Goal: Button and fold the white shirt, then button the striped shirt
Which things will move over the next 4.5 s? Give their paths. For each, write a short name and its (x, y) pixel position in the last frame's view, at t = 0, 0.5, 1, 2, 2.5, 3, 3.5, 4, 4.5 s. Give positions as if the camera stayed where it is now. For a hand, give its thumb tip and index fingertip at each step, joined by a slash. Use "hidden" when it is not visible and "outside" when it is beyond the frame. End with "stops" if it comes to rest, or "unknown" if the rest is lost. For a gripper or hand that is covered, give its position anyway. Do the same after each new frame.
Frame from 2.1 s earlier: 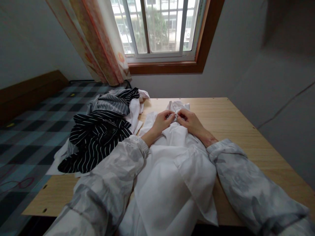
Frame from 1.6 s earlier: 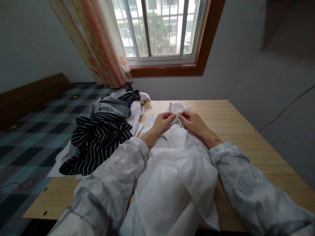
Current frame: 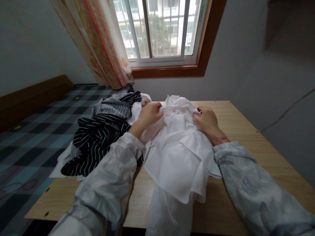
white shirt: (176, 148) (176, 154) stops
left hand: (162, 113)/(162, 112) (181, 123)/(178, 120) (175, 122)/(174, 123) (173, 125)/(174, 125) (175, 121)/(171, 124) (178, 128)/(172, 129) (175, 121)/(171, 124) (177, 119)/(173, 123) (176, 118)/(172, 121)
right hand: (195, 114)/(194, 113) (180, 115)/(180, 117) (180, 116)/(180, 117) (180, 117)/(180, 118) (179, 119)/(179, 120) (180, 120)/(180, 120) (178, 122)/(175, 122) (178, 118)/(178, 119) (175, 119)/(176, 121)

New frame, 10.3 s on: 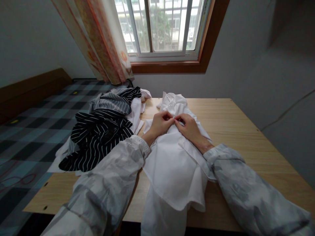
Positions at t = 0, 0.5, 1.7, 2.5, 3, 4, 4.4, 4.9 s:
white shirt: (175, 153) (175, 148) (179, 133) (182, 137) (182, 137) (178, 138) stops
left hand: (173, 120)/(173, 120) (172, 121)/(170, 115) (162, 113)/(161, 108) (176, 118)/(175, 120) (177, 121)/(176, 120) (175, 119)/(174, 124) stops
right hand: (175, 120)/(175, 121) (181, 125)/(177, 118) (188, 121)/(187, 113) (185, 115)/(188, 112) (186, 115)/(187, 116) (177, 117)/(176, 117) (176, 118)/(174, 118) (177, 121)/(176, 118)

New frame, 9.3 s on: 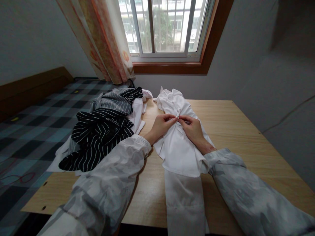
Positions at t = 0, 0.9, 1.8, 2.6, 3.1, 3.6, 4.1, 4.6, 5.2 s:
white shirt: (180, 141) (180, 141) (180, 141) (179, 141) (179, 141) (180, 138) (179, 130) stops
left hand: (178, 119)/(178, 120) (178, 120)/(178, 121) (177, 122)/(177, 121) (176, 123)/(178, 121) (177, 120)/(178, 122) (172, 114)/(172, 115) (166, 125)/(169, 114) (168, 116)/(167, 116) (165, 117)/(168, 117)
right hand: (178, 119)/(177, 118) (179, 120)/(177, 119) (178, 120)/(177, 120) (177, 120)/(178, 119) (177, 119)/(178, 119) (175, 124)/(176, 118) (186, 122)/(185, 114) (187, 119)/(191, 122) (184, 116)/(185, 123)

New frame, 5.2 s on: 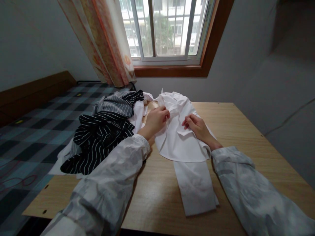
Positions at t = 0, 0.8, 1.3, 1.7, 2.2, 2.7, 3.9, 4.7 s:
left hand: (166, 118)/(169, 118) (166, 117)/(166, 117) (166, 112)/(165, 112) (178, 128)/(171, 127) (179, 130)/(174, 130) (181, 128)/(177, 127) (179, 126)/(177, 127) (180, 126)/(179, 126)
right hand: (185, 117)/(186, 124) (182, 127)/(183, 129) (189, 121)/(191, 124) (191, 119)/(193, 120) (179, 128)/(181, 127) (178, 125)/(179, 126) stops

